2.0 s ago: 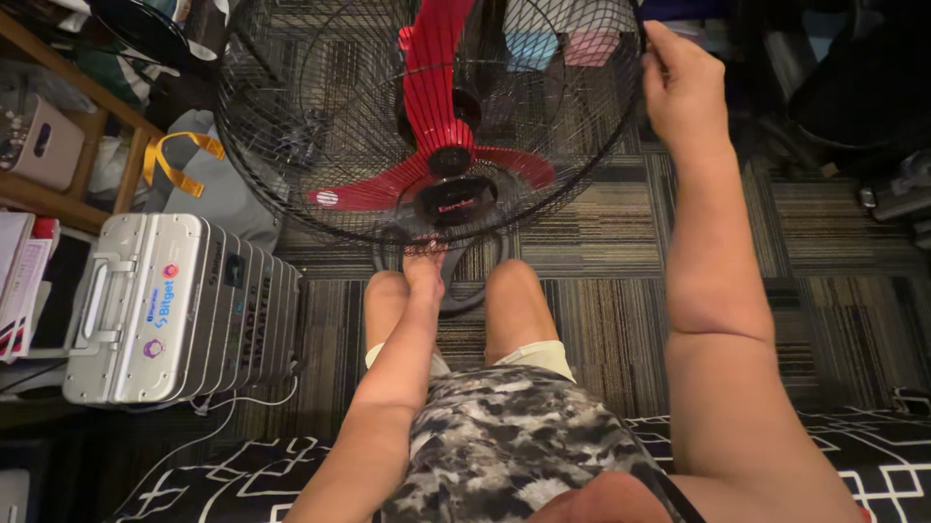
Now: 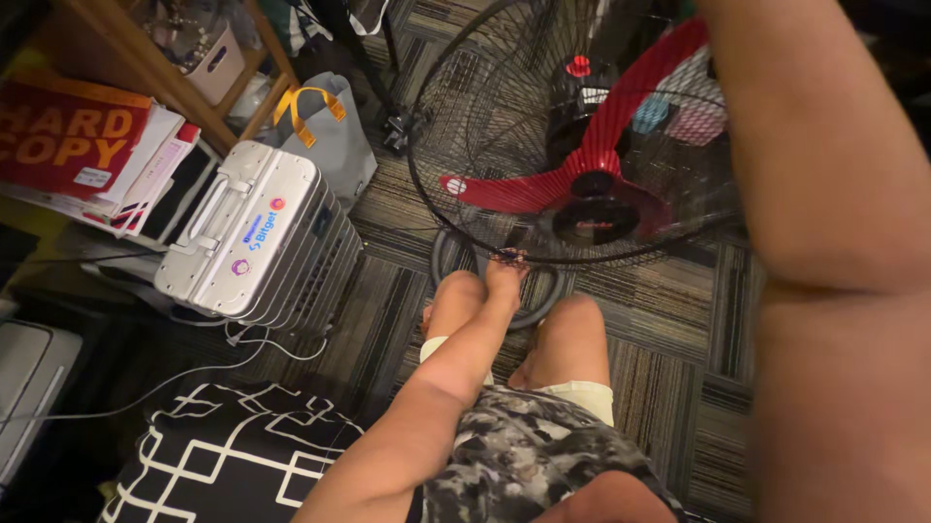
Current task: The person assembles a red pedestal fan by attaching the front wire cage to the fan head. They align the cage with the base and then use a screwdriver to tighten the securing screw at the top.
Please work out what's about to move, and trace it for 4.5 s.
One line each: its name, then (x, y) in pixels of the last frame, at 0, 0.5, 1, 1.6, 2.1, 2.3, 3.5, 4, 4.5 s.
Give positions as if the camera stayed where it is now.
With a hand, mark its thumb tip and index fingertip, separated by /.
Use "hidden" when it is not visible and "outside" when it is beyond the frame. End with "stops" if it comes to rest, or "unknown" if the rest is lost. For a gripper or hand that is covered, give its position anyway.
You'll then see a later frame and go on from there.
red pedestal fan with black wire cage: (594, 145) (599, 137) (607, 134) (615, 142) (585, 143) (588, 145) (614, 132) (622, 129) (623, 126)
left hand: (517, 256)/(513, 246) (521, 253)/(515, 238) (524, 252)/(519, 239) (528, 249)/(523, 241) (521, 251)/(512, 243) (523, 252)/(512, 243) (436, 211)/(436, 194) (428, 197)/(431, 188) (436, 192)/(432, 186)

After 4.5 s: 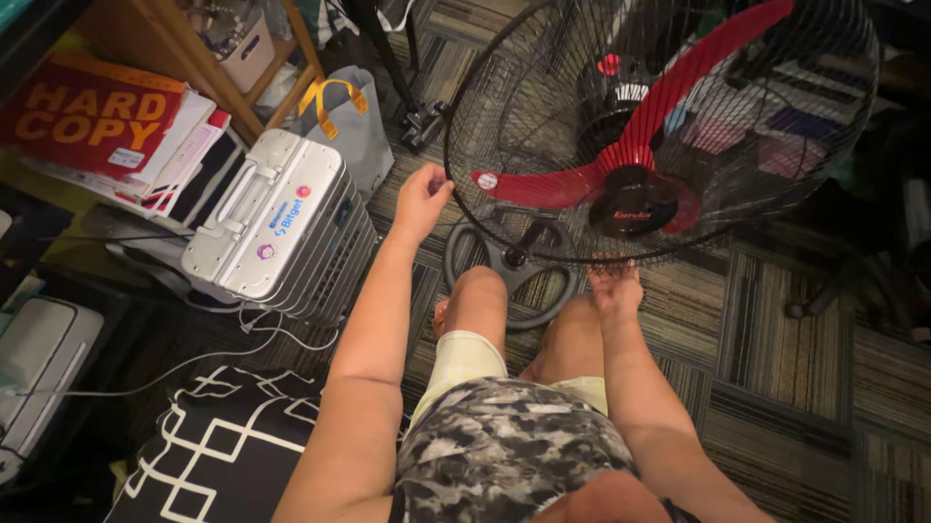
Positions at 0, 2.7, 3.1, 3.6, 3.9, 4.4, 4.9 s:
red pedestal fan with black wire cage: (637, 131) (634, 159) (651, 163) (641, 156) (635, 152) (625, 145) (642, 134)
left hand: (451, 187)/(448, 181) outside outside unknown
right hand: (634, 257)/(619, 248) (647, 262)/(626, 248) (676, 266)/(662, 258) outside outside outside outside

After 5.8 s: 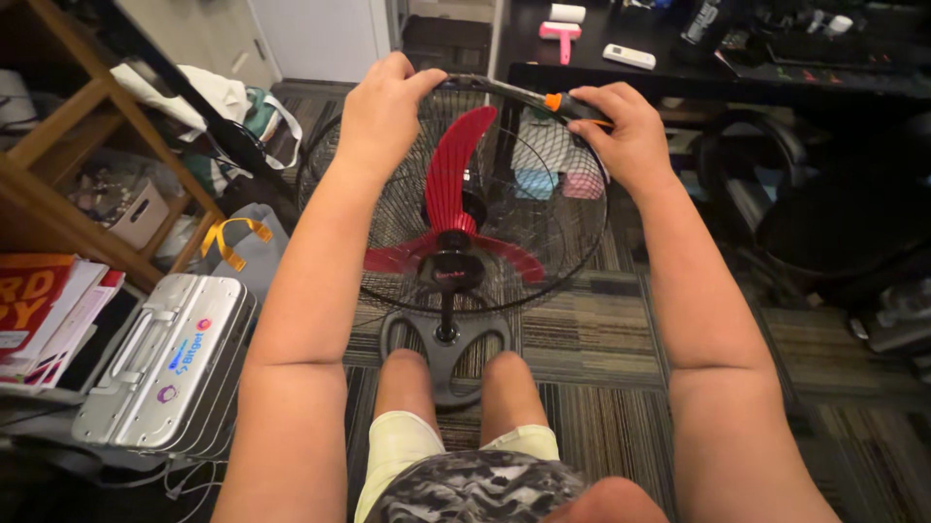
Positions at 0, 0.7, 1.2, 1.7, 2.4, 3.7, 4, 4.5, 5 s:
red pedestal fan with black wire cage: (454, 215) (453, 215) (453, 214) (460, 199) (467, 200) (461, 204) (459, 205) (456, 208) (456, 214)
orange and black screwdriver: (554, 102) (560, 78) (559, 84) (556, 75) (564, 82) (564, 78) (562, 86) (556, 96) (558, 93)
right hand: (570, 130)/(577, 94) (590, 100)/(582, 68) (587, 103)/(588, 82) (575, 111)/(579, 79) (575, 112)/(571, 86) (580, 116)/(579, 83) (576, 123)/(575, 90) (590, 129)/(577, 103) (586, 116)/(583, 94)

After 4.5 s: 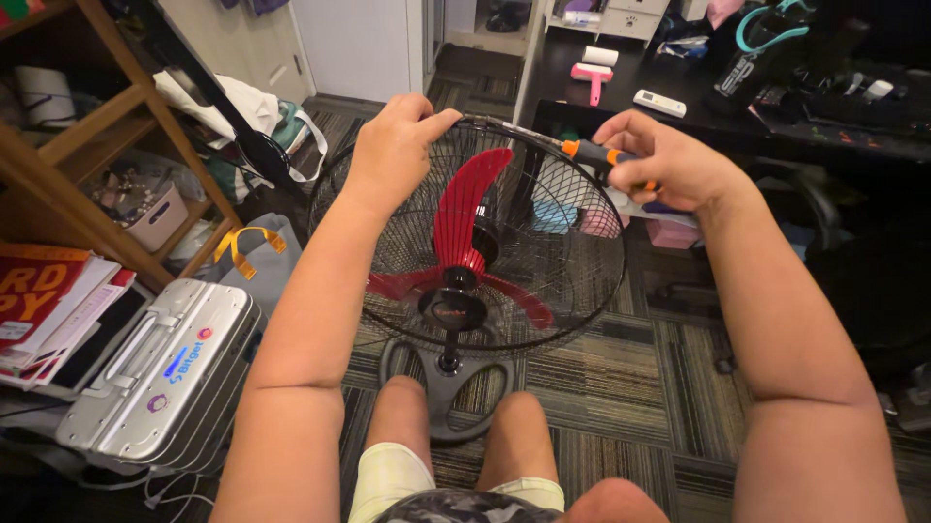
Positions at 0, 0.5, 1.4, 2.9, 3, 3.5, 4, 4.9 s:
orange and black screwdriver: (573, 148) (579, 142) (579, 146) (581, 151) (582, 144) (587, 148) (590, 131) (586, 146)
right hand: (611, 178)/(600, 149) (609, 163)/(608, 140) (605, 180)/(621, 145) (600, 191)/(610, 149) (603, 175)/(618, 139) (601, 166)/(605, 145) (608, 152)/(617, 121) (604, 167)/(601, 155)

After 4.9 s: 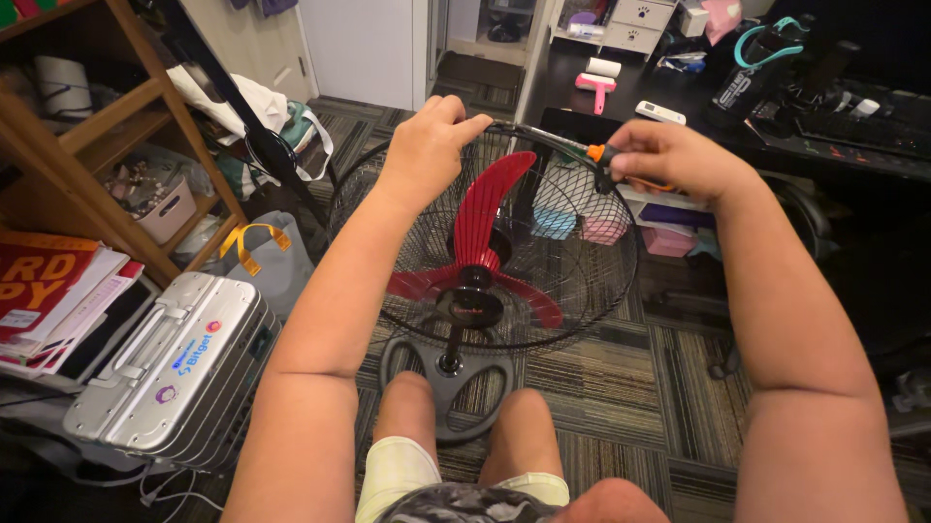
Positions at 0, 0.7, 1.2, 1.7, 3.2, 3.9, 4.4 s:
orange and black screwdriver: (596, 153) (597, 146) (597, 149) (596, 153) (599, 156) (600, 154) (604, 133)
left hand: (453, 139)/(485, 122) (453, 140)/(485, 121) (464, 136)/(487, 123) (480, 130)/(486, 122) stops
right hand: (614, 173)/(610, 162) (617, 150)/(613, 140) (608, 177)/(618, 143) (611, 172)/(609, 160) (613, 172)/(609, 153) (617, 172)/(617, 160) (632, 154)/(646, 128)

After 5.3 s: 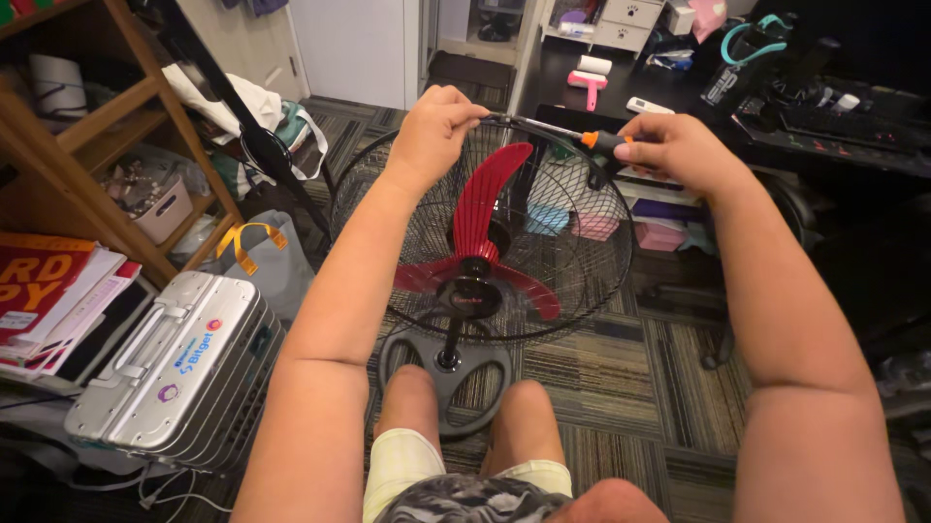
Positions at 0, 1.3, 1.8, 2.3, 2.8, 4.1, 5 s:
orange and black screwdriver: (591, 139) (596, 119) (592, 134) (587, 139) (589, 128) (587, 121) (592, 119)
right hand: (619, 159)/(623, 142) (639, 141)/(650, 115) (624, 171)/(644, 131) (629, 137)/(621, 146) (634, 140)/(641, 128) (646, 112)/(646, 123) (647, 140)/(660, 111)

